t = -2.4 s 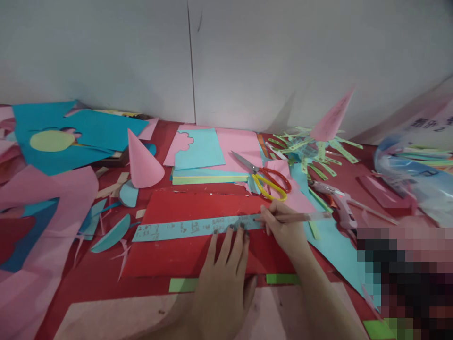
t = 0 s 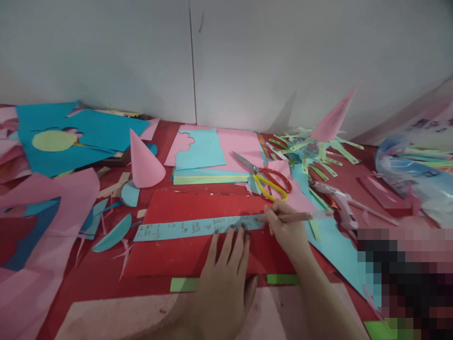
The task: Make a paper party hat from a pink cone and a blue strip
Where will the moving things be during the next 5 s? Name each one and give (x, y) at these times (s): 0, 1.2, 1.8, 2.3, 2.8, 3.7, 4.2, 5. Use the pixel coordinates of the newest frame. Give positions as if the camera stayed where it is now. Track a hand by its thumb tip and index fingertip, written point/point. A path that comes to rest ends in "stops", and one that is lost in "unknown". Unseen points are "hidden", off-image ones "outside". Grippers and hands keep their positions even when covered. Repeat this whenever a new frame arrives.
pink pen with clear cap: (295, 217) (298, 215) (299, 216) (302, 215) (300, 215) (303, 214) stops
right hand: (265, 206)/(274, 221) (269, 205)/(276, 220) (269, 206)/(277, 221) (273, 205)/(278, 220) (271, 207)/(279, 220) (276, 207)/(277, 218) stops

